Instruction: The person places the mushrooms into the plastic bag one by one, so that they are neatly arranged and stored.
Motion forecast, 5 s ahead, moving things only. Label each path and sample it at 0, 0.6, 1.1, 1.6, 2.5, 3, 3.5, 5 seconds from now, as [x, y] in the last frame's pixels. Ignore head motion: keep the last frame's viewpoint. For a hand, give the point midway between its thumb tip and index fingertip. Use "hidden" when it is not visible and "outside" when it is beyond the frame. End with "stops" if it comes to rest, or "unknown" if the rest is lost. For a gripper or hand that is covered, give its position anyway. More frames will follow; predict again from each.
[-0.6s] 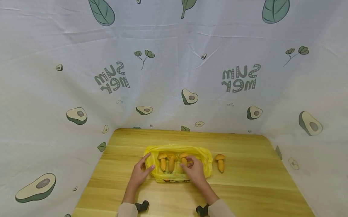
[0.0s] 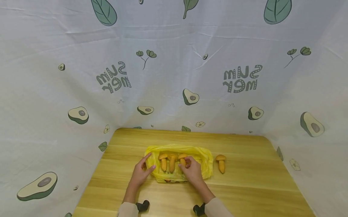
right hand: [187, 164] [187, 164] [192, 165] [197, 165] [208, 162] [215, 162] [219, 163] [226, 165]

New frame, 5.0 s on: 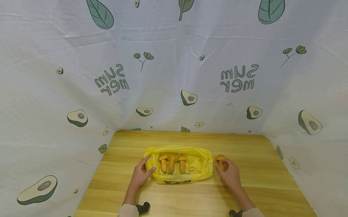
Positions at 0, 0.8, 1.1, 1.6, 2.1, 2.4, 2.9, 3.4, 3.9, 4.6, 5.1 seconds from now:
orange-yellow mushroom: [221, 162] [220, 162] [220, 163] [221, 163] [222, 163] [223, 162] [219, 159] [213, 156] [207, 156] [197, 159] [194, 161]
right hand: [226, 165] [228, 167] [228, 167] [229, 168] [230, 167] [230, 166] [227, 163] [220, 160] [214, 160] [204, 162] [201, 164]

